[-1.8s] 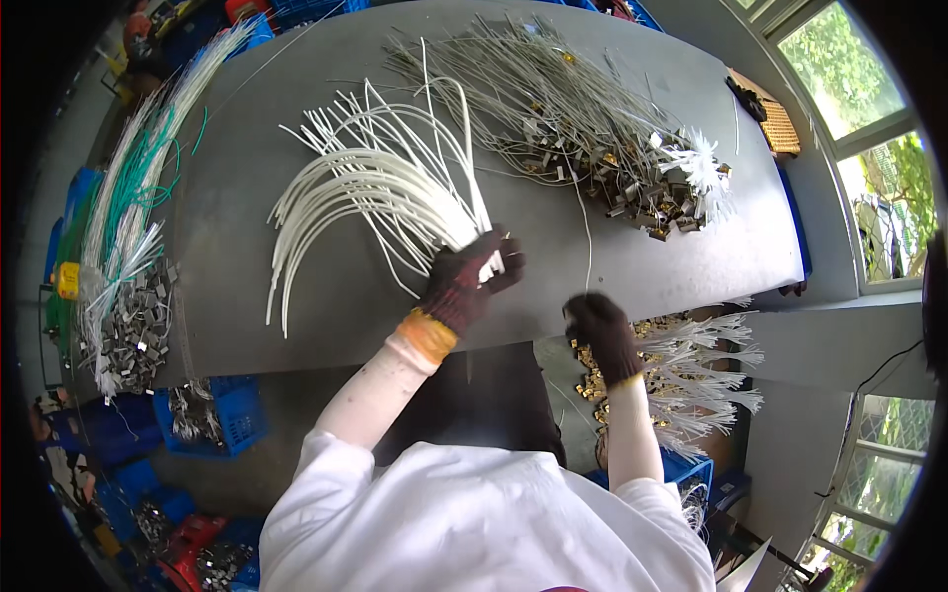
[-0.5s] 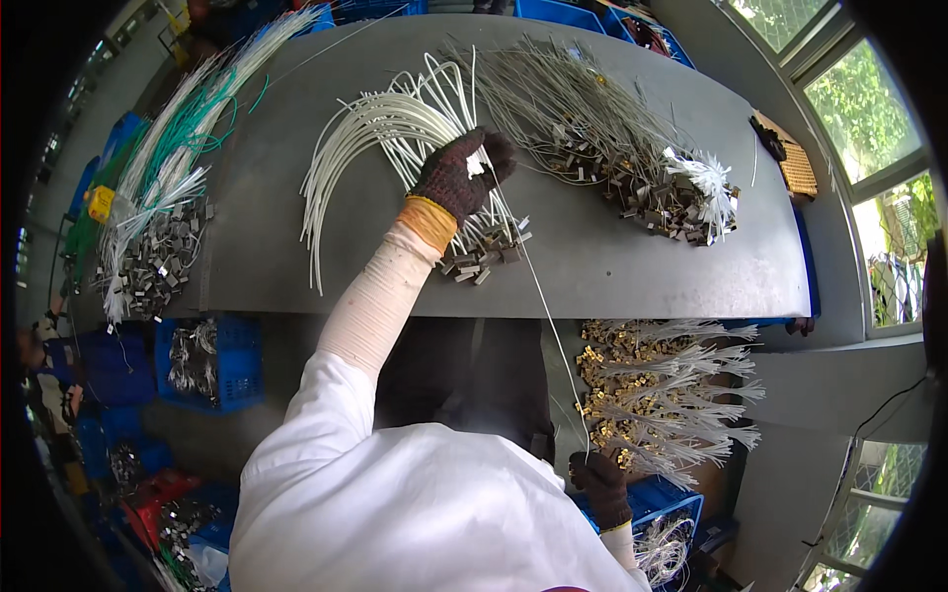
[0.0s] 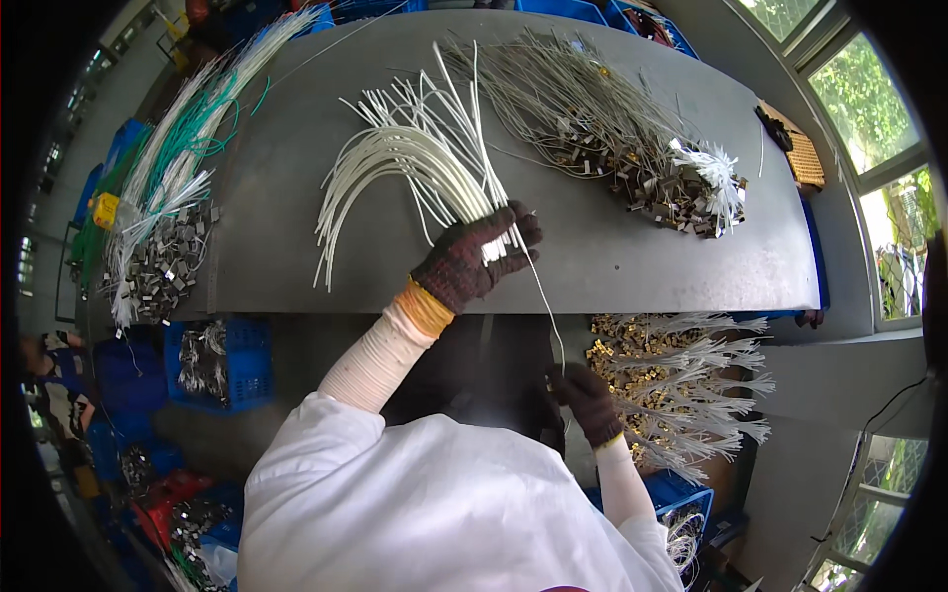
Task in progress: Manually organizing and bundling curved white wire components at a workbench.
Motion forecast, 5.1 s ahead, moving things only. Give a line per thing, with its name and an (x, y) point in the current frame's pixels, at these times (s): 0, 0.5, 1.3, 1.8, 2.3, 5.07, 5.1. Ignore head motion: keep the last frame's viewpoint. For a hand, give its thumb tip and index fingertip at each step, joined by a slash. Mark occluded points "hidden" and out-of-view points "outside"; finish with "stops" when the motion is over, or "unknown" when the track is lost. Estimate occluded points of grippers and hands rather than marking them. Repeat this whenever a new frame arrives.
bundle of curved white sleeves: (412, 154) (400, 175) (351, 147) (382, 116) (420, 129) (199, 137) (192, 136)
thin wire with metal end: (524, 252) (487, 170) (453, 158) hidden hidden hidden hidden
left hand: (501, 213)/(519, 210) (491, 244)/(501, 244) (452, 181)/(463, 174) (438, 182)/(438, 179) (510, 190)/(514, 200) (292, 125)/(313, 117) (281, 119)/(302, 111)
right hand: (556, 378)/(554, 376) (507, 299)/(525, 258) (470, 238)/(481, 204) (616, 158)/(619, 142) (609, 262)/(604, 265) (516, 208)/(535, 188) (514, 197)/(534, 181)

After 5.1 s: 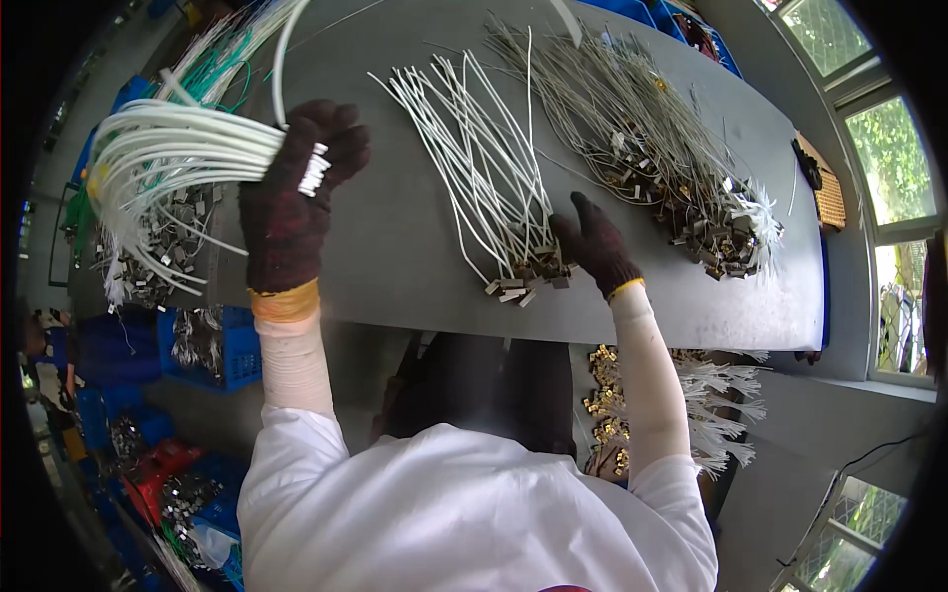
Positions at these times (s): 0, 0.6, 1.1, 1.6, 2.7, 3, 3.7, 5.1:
bundle of curved white sleeves: (178, 142) (172, 218) (313, 9) (483, 157) (447, 130) (446, 148) (486, 191) (439, 163)
bunch of white-sleeved wires with metal ends: (489, 185) (323, 150) (292, 159) stops
thin wire with metal end: hidden hidden hidden (658, 183) (587, 343) (589, 345) (559, 199) (519, 117)
single curved white sleeve: hidden hidden hidden hidden hidden hidden (416, 262) (418, 229)
left hand: (301, 120)/(327, 107) (219, 194)/(241, 174) (427, 41)/(447, 42) (548, 251)/(550, 254) (555, 175)/(558, 171) (558, 192)/(565, 190) (573, 314)/(584, 299) (503, 297)/(501, 286)
right hand: (556, 217)/(576, 199) (326, 198)/(355, 181) (594, 252)/(604, 240) (701, 270)/(707, 268) (592, 470)/(588, 466) (597, 473)/(592, 469) (565, 341)/(583, 304) (533, 261)/(539, 255)

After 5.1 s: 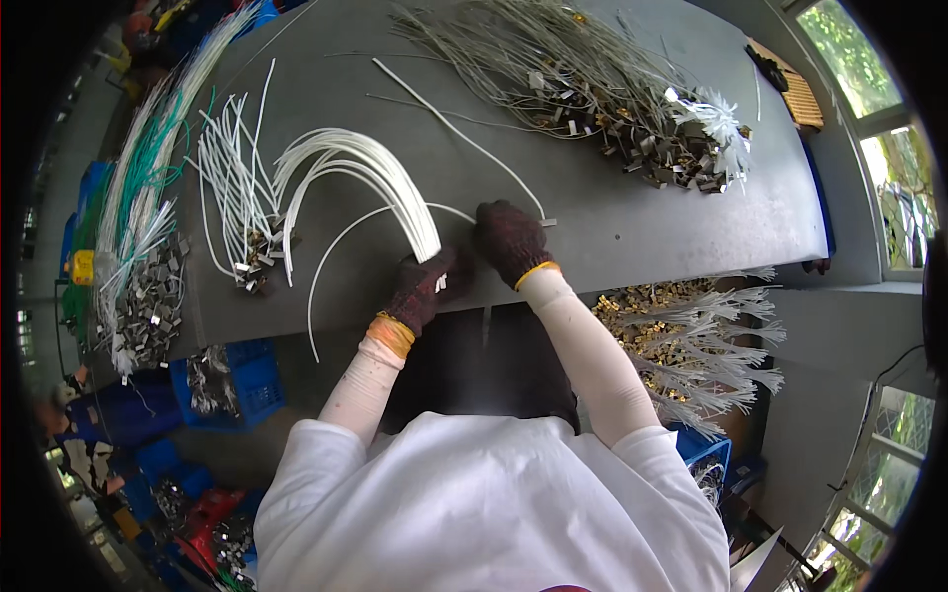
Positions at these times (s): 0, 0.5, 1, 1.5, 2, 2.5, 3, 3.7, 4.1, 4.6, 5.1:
bundle of curved white sleeves: (358, 157) (354, 80) (448, 126) (475, 139) (387, 121) (395, 149) (388, 164) (386, 142) (374, 147) (470, 150) (387, 131)
thin wire with metal end: hidden (605, 117) (660, 194) (615, 302) (577, 302) (560, 276) (472, 163) (471, 136) (491, 136) stops
thin wire with metal end: hidden hidden hidden hidden hidden hidden hidden hidden (616, 111) (645, 242) (593, 293)
left hand: (455, 270)/(453, 259) (489, 143)/(493, 142) (550, 229)/(554, 227) (594, 223)/(601, 213) (506, 145)/(513, 137) (516, 198)/(527, 194) (513, 255)/(523, 246) (505, 240)/(501, 233) (483, 215)/(489, 219) (597, 225)/(604, 223) (506, 166)/(513, 162)
right hand: (478, 226)/(485, 218) (659, 163)/(669, 168) (628, 277)/(618, 282) (600, 450)/(594, 447) (599, 454)/(594, 449) (588, 426)/(581, 426) (518, 320)/(515, 294) (521, 264)/(542, 228) (643, 186)/(647, 180) (611, 399)/(603, 402) (600, 448)/(596, 446)

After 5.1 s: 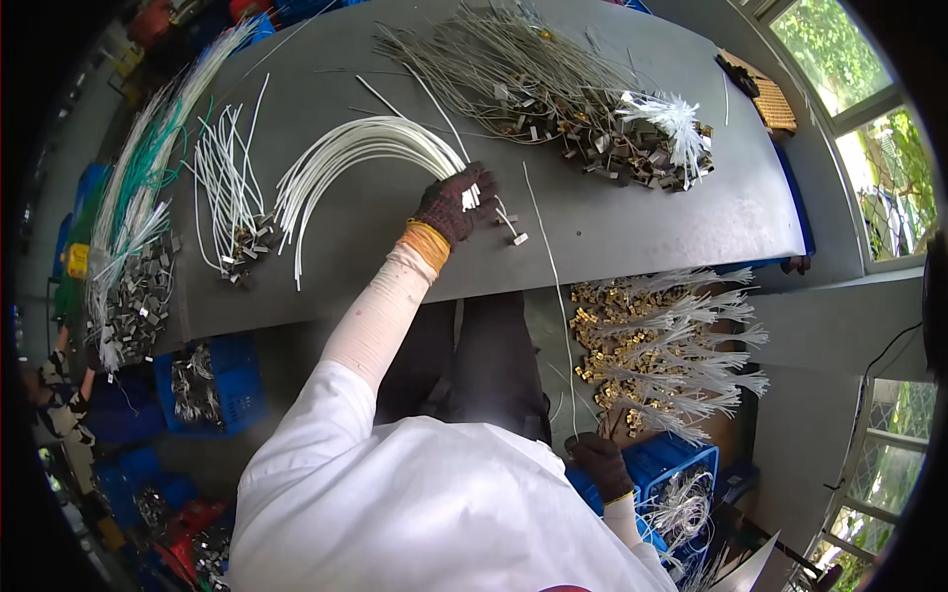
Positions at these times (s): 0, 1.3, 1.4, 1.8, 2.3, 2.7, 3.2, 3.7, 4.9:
bundle of curved white sleeves: (367, 138) (384, 175) (379, 166) (374, 163) (364, 154) (418, 153) (345, 144) (348, 144) (371, 161)
thin wire with metal end: (558, 289) (458, 164) (458, 165) (470, 148) (418, 154) stops
thin wire with metal end: hidden hidden hidden hidden (577, 114) (578, 202) (537, 280) (528, 274) (431, 137)
left hand: (473, 169)/(482, 167) (498, 276)/(509, 261) (490, 266)/(499, 248) (488, 263)/(501, 236) (463, 217)/(471, 223) (536, 233)/(543, 216) (491, 166)/(497, 164) (460, 153)/(470, 146) (481, 256)/(494, 237)
right hand: (574, 449)/(571, 447) (511, 333)/(511, 321) (507, 321)/(504, 306) (502, 274)/(508, 243) (598, 176)/(605, 174) (566, 330)/(560, 329) (573, 425)/(567, 422) (575, 440)/(571, 435) (474, 291)/(473, 270)

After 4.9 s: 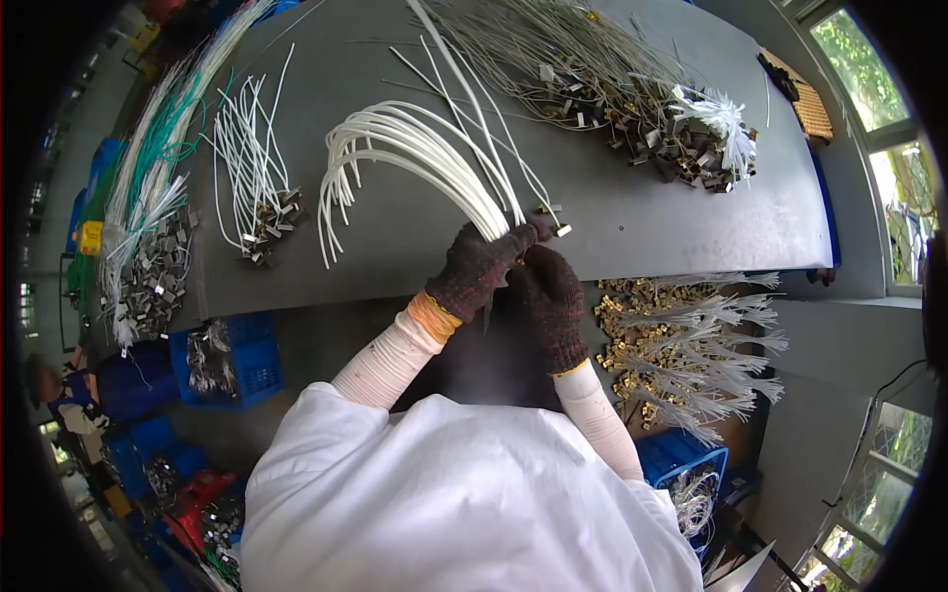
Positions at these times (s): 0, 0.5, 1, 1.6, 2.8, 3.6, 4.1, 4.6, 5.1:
bundle of curved white sleeves: (412, 141) (408, 135) (395, 104) (435, 112) (411, 107) (416, 142) (421, 130) (408, 124) (446, 146)
thin wire with metal end: (478, 118) (475, 146) (466, 115) hidden hidden hidden hidden hidden hidden
thin wire with metal end: hidden hidden hidden (637, 108) (577, 304) (468, 148) (492, 123) (479, 133) hidden
thin wire with metal end: hidden hidden hidden hidden hidden hidden hidden (614, 104) (624, 151)
left hand: (526, 249)/(542, 230) (505, 240)/(519, 216) (494, 180)/(490, 187) (538, 202)/(548, 201) (530, 140)/(540, 137) (534, 257)/(541, 238) (519, 253)/(540, 232) (504, 198)/(508, 203) (543, 212)/(552, 219)
right hand: (515, 283)/(515, 262) (513, 251)/(532, 221) (526, 227)/(543, 197) (646, 188)/(652, 181) (604, 456)/(598, 454) (537, 315)/(538, 282) (532, 258)/(543, 216) (649, 168)/(655, 168) (631, 242)/(635, 233)

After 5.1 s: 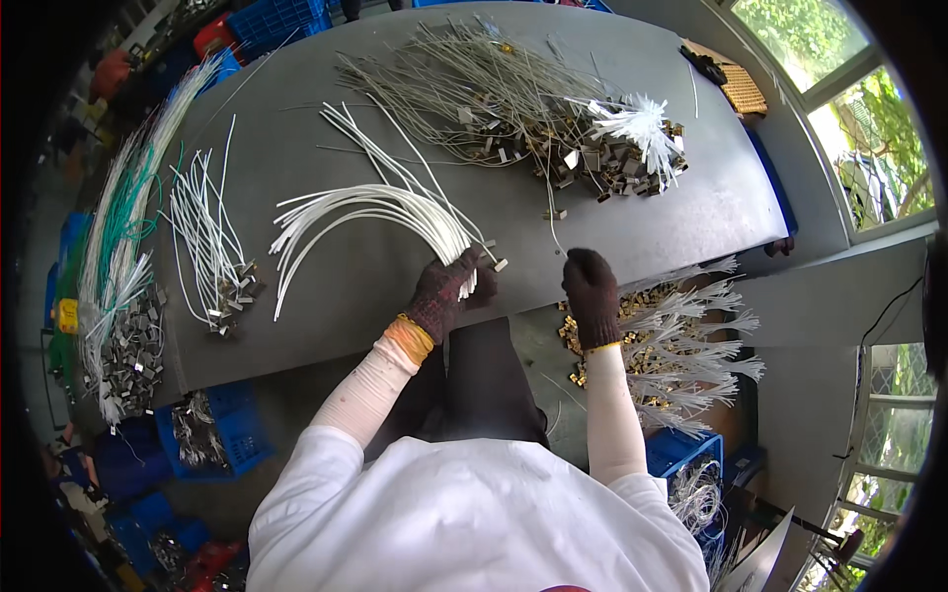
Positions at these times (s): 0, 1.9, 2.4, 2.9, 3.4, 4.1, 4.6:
bundle of curved white sleeves: (378, 204) (353, 182) (337, 233) (313, 224) (306, 208) (416, 193) (341, 174)
thin wire with metal end: (548, 178) (518, 319) (384, 207) (391, 200) stops
thin wire with metal end: hidden hidden hidden hidden hidden (541, 225) (515, 313)
left hand: (476, 253)/(488, 257) (455, 218)/(467, 214) (457, 316)/(465, 291) (437, 296)/(442, 275) (405, 266)/(412, 261) (518, 248)/(539, 247) (451, 182)/(461, 177)
right hand: (569, 263)/(573, 254) (576, 462)/(572, 458) (487, 331)/(481, 324) (465, 306)/(467, 264) (507, 245)/(516, 224) (567, 367)/(558, 366) (576, 466)/(568, 458)

